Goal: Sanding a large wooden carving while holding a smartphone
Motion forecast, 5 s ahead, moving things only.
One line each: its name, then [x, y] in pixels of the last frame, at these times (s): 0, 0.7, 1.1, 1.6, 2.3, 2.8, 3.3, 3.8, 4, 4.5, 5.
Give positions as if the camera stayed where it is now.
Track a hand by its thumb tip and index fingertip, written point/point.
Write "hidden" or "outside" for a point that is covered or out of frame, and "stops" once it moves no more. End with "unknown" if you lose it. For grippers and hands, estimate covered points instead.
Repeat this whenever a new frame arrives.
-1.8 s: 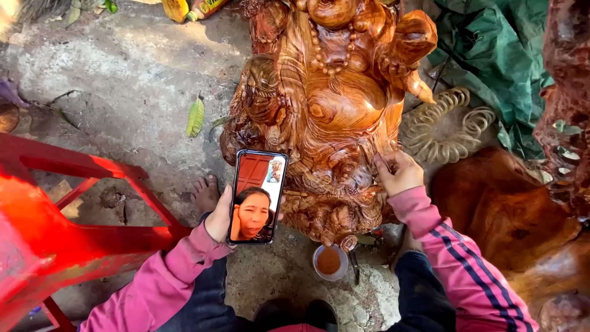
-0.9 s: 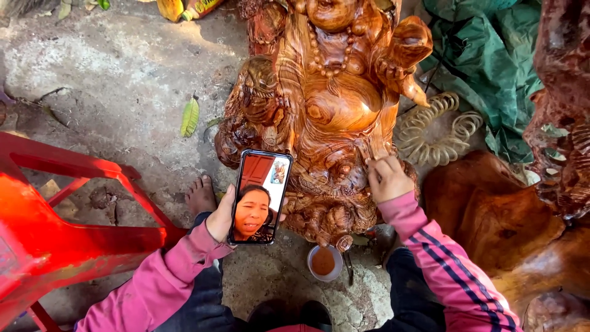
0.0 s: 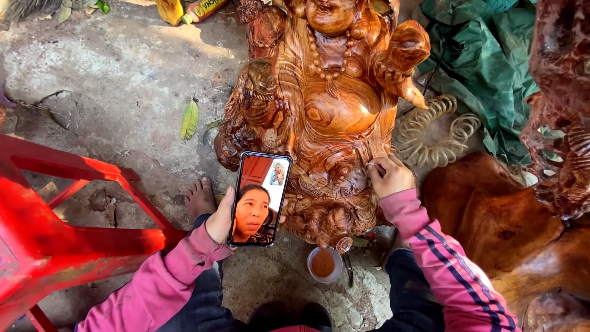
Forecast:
left hand: [235, 176]/[272, 187] [237, 177]/[272, 186] [233, 181]/[274, 186] [236, 180]/[279, 181] [232, 171]/[277, 194] [229, 170]/[273, 188] [228, 183]/[274, 182] [228, 165]/[279, 188] [225, 167]/[274, 188] [220, 181]/[269, 183] [222, 180]/[266, 181]

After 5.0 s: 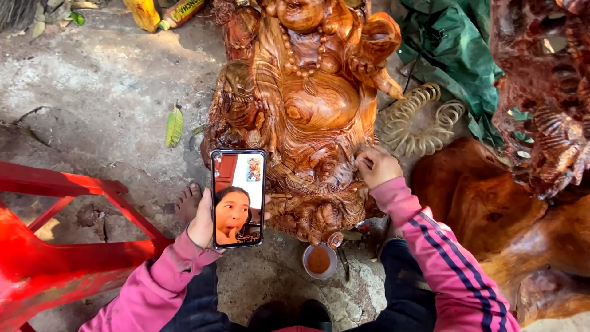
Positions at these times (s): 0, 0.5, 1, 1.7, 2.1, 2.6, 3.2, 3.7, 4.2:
small piece of sandpaper: [358, 157] [351, 145] [350, 144] [348, 142] [354, 146] [347, 141] [351, 142] stops
left hand: [207, 185]/[252, 182] [210, 188]/[259, 187] [206, 187]/[252, 185] [205, 190]/[253, 188] [204, 191]/[251, 188] [199, 188]/[249, 189] [203, 182]/[257, 198] [203, 179]/[258, 195] [202, 183]/[252, 194]
right hand: [358, 161]/[360, 160] [352, 146]/[352, 146] [334, 139]/[330, 143] [351, 143]/[348, 144] [356, 150]/[351, 150] [349, 143]/[346, 143] [356, 144]/[354, 145] stops

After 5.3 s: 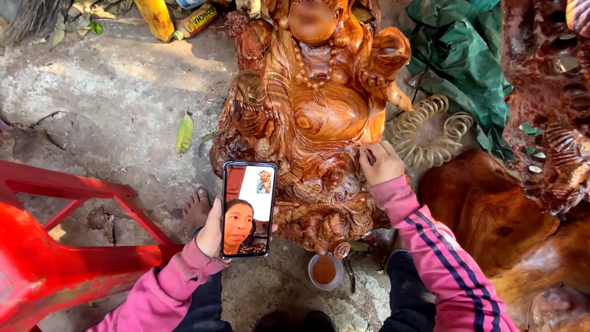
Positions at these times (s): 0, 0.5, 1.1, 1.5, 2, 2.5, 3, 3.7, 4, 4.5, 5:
black smartphone: [249, 209] [247, 210] [242, 212] [235, 212] [239, 214] [238, 210] [242, 207] [247, 210] stops
small piece of sandpaper: [363, 149] [362, 150] [365, 161] [373, 147] [365, 142] [368, 150] [369, 161] [369, 160] [367, 161] [359, 157] [347, 156]
left hand: [213, 185]/[262, 198] [208, 189]/[258, 196] [211, 197]/[255, 189] [205, 194]/[251, 189] [207, 201]/[252, 190] [207, 195]/[252, 187] [212, 190]/[257, 186] [210, 183]/[262, 197] [215, 181]/[262, 196] [218, 192]/[260, 191] [218, 194]/[264, 193]
right hand: [362, 151]/[363, 150] [362, 153]/[362, 153] [364, 164]/[365, 167] [376, 152]/[373, 149] [362, 143]/[363, 142] [367, 155]/[368, 151] [367, 165]/[368, 162] [368, 164]/[369, 160] [367, 161]/[368, 158] [358, 160]/[360, 157] [347, 158]/[348, 160]

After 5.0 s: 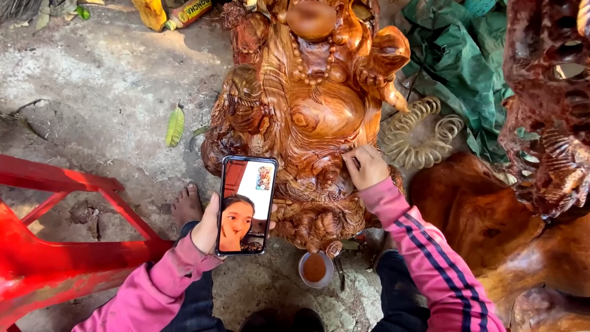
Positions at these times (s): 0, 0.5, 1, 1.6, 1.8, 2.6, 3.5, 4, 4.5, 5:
black smartphone: [246, 206] [248, 205] [249, 205] [251, 202] [247, 204] [263, 193] [269, 185] [259, 189] [253, 204] [244, 205]
small piece of sandpaper: [345, 154] [351, 159] [352, 171] [351, 162] [356, 175] [355, 154] [357, 155] [356, 162] [357, 159] [363, 169]
left hand: [214, 190]/[261, 190] [215, 190]/[261, 190] [218, 191]/[256, 188] [234, 196]/[254, 200] [214, 188]/[261, 188] [234, 177]/[270, 177] [241, 173]/[263, 175] [232, 176]/[259, 174] [220, 189]/[268, 191] [209, 186]/[259, 189]
right hand: [345, 157]/[346, 158] [350, 160]/[352, 163] [353, 168]/[354, 171] [349, 163]/[351, 167] [356, 176]/[357, 178] [353, 155]/[359, 157] [356, 159]/[363, 161] [356, 165]/[363, 166] [353, 160]/[359, 161] [360, 173]/[363, 167]

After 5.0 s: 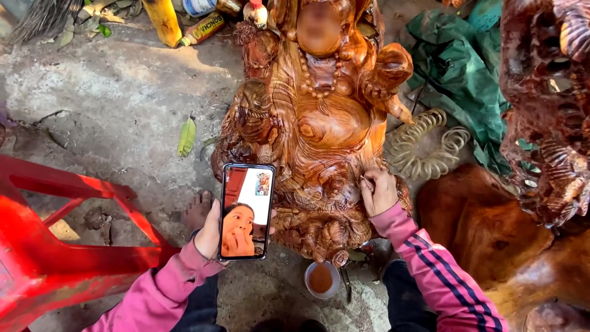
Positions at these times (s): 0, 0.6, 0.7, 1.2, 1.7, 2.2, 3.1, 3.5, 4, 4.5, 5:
small piece of sandpaper: [364, 178] hidden hidden hidden hidden hidden [348, 164] [350, 168] [346, 168] hidden hidden
right hand: [361, 182]/[364, 176] [335, 167]/[332, 167] [334, 170]/[328, 170] [344, 167]/[336, 167] [336, 167]/[329, 168] [330, 167]/[320, 167] [351, 166]/[347, 165] [349, 171]/[346, 171] [347, 173]/[343, 172] [333, 168]/[325, 170] [334, 171]/[323, 170]

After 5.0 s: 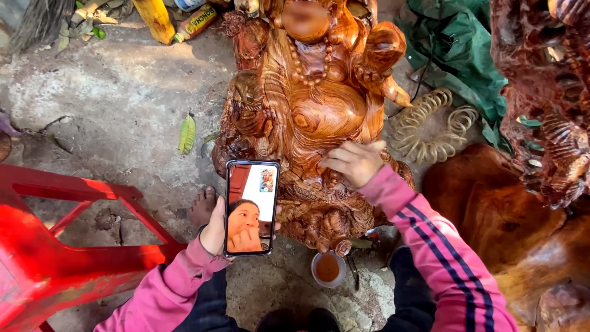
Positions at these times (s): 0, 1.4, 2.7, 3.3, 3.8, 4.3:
black smartphone: [251, 208] [252, 206] [268, 206] [259, 206] stops
left hand: [219, 193]/[265, 192] [221, 189]/[266, 190] [238, 187]/[264, 203] [230, 191]/[274, 192] [240, 186]/[269, 196] [229, 196]/[270, 194]
right hand: [337, 163]/[327, 163] [352, 172]/[346, 173] [347, 158]/[344, 158] [348, 164]/[345, 163] [346, 159]/[342, 153] [306, 54]/[319, 14]

